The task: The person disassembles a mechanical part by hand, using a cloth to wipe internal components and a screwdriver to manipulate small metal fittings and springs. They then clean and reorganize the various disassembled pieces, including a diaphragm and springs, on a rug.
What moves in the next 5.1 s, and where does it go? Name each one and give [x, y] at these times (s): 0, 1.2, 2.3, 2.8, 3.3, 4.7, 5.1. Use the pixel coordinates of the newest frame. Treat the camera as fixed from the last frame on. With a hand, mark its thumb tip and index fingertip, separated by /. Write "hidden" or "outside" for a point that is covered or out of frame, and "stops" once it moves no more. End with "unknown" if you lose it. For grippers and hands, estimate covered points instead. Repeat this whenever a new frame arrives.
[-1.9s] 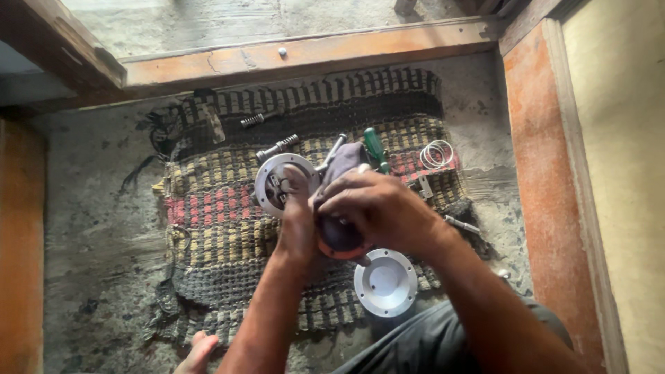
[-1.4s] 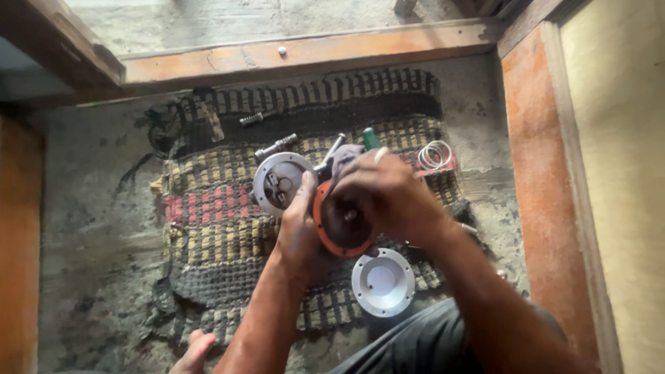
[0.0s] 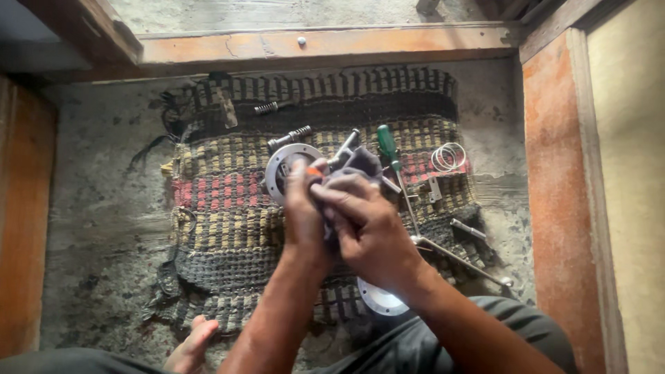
orange-rimmed round diaphragm: [327, 203] [340, 200] [356, 233] [349, 207] [345, 203] [351, 212] [346, 209]
purple-grey cloth: [353, 179] [353, 201] [382, 246] [373, 192] [370, 189] [370, 227] [359, 219]
left hand: [293, 164]/[331, 162] [308, 164]/[372, 160] [334, 164]/[377, 166] [317, 166]/[357, 160] [313, 164]/[354, 161] [334, 164]/[369, 165] [329, 170]/[364, 154]
right hand: [331, 214]/[315, 197] [348, 194]/[335, 181] [361, 197]/[347, 196] [362, 180]/[353, 166] [357, 177]/[355, 159] [362, 175]/[354, 162] [365, 187]/[353, 178]

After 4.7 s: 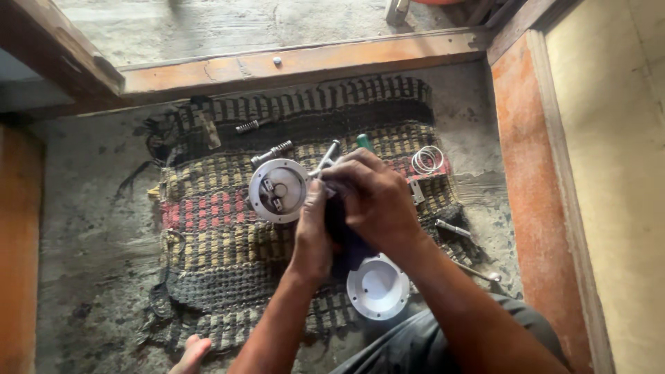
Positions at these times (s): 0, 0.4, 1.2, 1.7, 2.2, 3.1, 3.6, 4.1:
orange-rimmed round diaphragm: [338, 220] [332, 217] [260, 184] [281, 186] [303, 201] [324, 218] [321, 235] [311, 248]
purple-grey cloth: [348, 234] [336, 227] [348, 216] [367, 224] [325, 175] [387, 234] [367, 214] [356, 211]
left hand: [310, 176]/[347, 174] [305, 182]/[339, 163] [191, 175]/[242, 137] [215, 171]/[271, 138] [271, 180]/[304, 153] [307, 195]/[324, 193] [322, 221]/[319, 211] outside
right hand: [337, 184]/[328, 173] [340, 195]/[327, 188] [358, 213]/[361, 201] [382, 183]/[383, 183] [310, 225]/[311, 157] [369, 226]/[380, 205] [362, 221]/[364, 203] [355, 215]/[358, 200]

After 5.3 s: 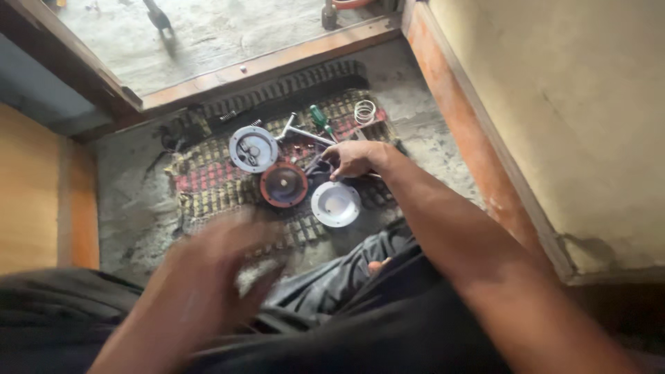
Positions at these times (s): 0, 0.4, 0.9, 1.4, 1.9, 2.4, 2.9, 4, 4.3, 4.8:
orange-rimmed round diaphragm: [284, 184] [277, 214] [290, 161] [291, 172] [291, 172] [292, 176] stops
purple-grey cloth: [324, 166] [346, 180] [339, 148] [326, 150] [375, 135] [360, 129] stops
green-handled screwdriver: [327, 128] [327, 128] [327, 128] [327, 128] [327, 128] [327, 128] [327, 113] [309, 107] stops
round metal housing with inner lever: [253, 149] [253, 149] [253, 149] [254, 140] [247, 127] stops
left hand: [278, 270]/[282, 241] [268, 221]/[255, 214] [277, 170]/[268, 153] [295, 193]/[276, 137] [298, 190]/[281, 142] [296, 194]/[282, 145] [292, 201]/[282, 145] [292, 191]/[287, 155] stops
right hand: [333, 180]/[322, 157] [291, 200]/[287, 169] [326, 139]/[325, 129] [343, 170]/[329, 148] [386, 137]/[388, 133] [372, 131]/[366, 127] [346, 140]/[352, 146] [302, 153]/[304, 147] stops

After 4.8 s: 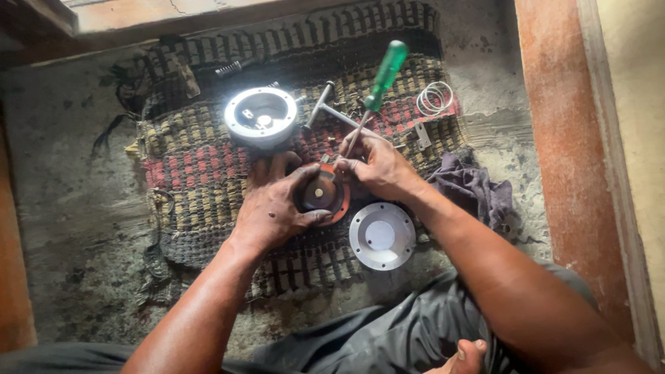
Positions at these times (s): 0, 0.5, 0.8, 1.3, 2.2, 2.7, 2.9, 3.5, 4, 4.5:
green-handled screwdriver: [372, 105] [379, 106] [378, 115] [377, 112] [369, 112] [381, 111] [368, 110] [379, 111] [371, 111] [431, 82]
left hand: [320, 221]/[318, 168] [323, 221]/[318, 166] [322, 219]/[317, 165] [321, 223]/[315, 167] [324, 224]/[316, 166] [325, 224]/[318, 166] [324, 225]/[316, 167] [324, 224]/[317, 167] [324, 224]/[317, 166] [325, 235]/[317, 158]
right hand: [341, 165]/[344, 156] [341, 160]/[343, 152] [342, 159]/[345, 151] [340, 161]/[343, 152] [340, 166]/[342, 157] [339, 161]/[342, 154] [339, 164]/[341, 157] [340, 163]/[342, 154] [343, 165]/[344, 155] [379, 120]/[379, 119]

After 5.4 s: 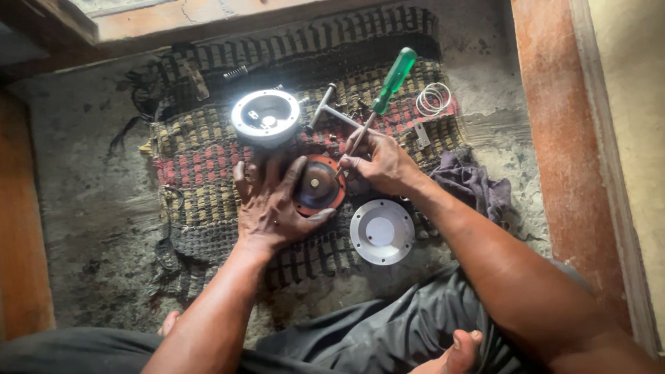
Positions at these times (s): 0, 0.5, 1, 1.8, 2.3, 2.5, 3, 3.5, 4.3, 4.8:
purple-grey cloth: [472, 184] [472, 184] [472, 184] [472, 184] [472, 184] [472, 184] [472, 184] [472, 184] [425, 149] [319, 162]
green-handled screwdriver: [378, 108] [373, 107] [372, 107] [375, 107] [372, 105] [366, 108] [362, 107] [369, 106] [398, 92] [398, 92]
right hand: [345, 162]/[348, 155] [343, 163]/[346, 153] [345, 163]/[346, 153] [343, 163]/[345, 153] [342, 163]/[344, 154] [343, 167]/[345, 157] [340, 166]/[343, 156] [344, 162]/[345, 153] [418, 130]/[419, 117] [347, 188]/[342, 177]

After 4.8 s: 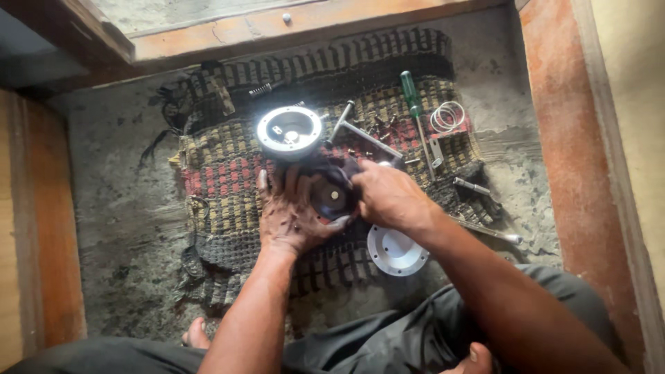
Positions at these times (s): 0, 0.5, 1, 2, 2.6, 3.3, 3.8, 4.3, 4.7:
purple-grey cloth: [341, 177] [351, 180] [341, 179] [358, 198] [379, 187] [341, 171] [358, 188] [377, 185] [360, 182]
right hand: [364, 201]/[359, 190] [336, 205]/[323, 178] [353, 183]/[344, 167] [362, 208]/[356, 199] [353, 195]/[352, 188] [344, 196]/[327, 176] [333, 204]/[326, 192] [326, 201]/[321, 181] [350, 187]/[350, 176]

